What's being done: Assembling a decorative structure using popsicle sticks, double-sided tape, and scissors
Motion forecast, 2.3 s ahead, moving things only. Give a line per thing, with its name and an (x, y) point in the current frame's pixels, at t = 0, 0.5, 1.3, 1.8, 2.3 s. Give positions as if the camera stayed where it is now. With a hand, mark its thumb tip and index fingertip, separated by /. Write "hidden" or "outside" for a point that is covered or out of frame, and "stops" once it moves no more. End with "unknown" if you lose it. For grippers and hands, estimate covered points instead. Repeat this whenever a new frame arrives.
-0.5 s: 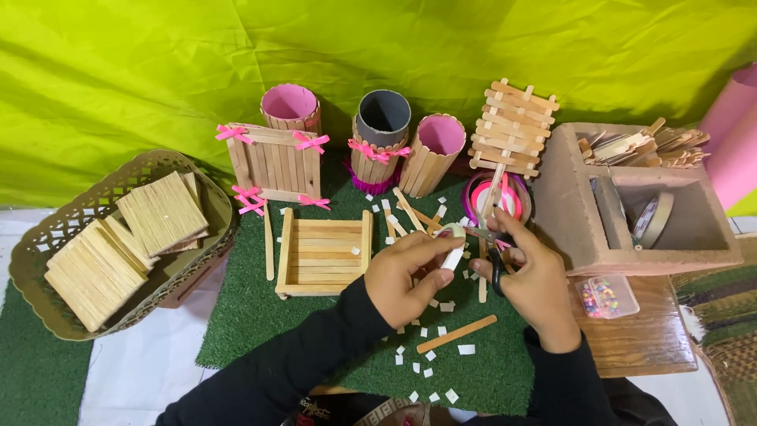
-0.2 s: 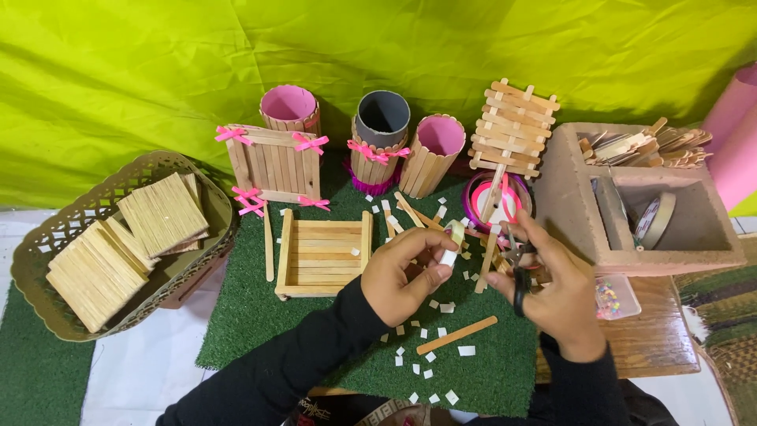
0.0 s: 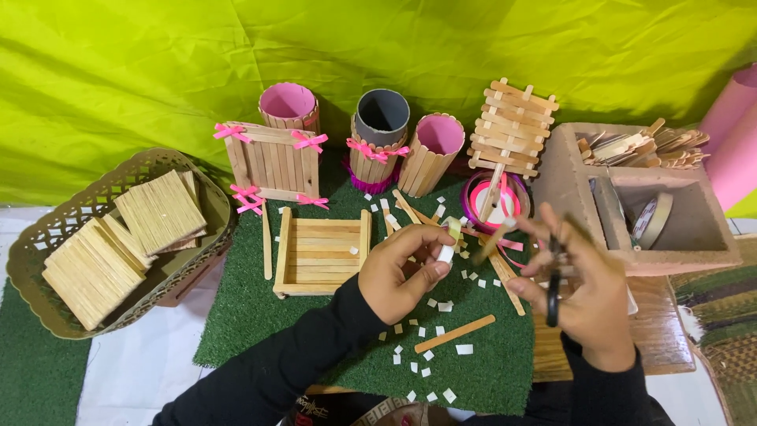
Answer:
black-handled scissors: (554, 272) (520, 277) (481, 266) (490, 274) (497, 276)
wooden popsicle stick: (492, 241) hidden hidden (450, 279) (450, 279)
right hand: (506, 286)/(542, 209) (502, 306)/(512, 222) (494, 285)/(477, 236) (504, 267)/(493, 258) (500, 286)/(493, 252)

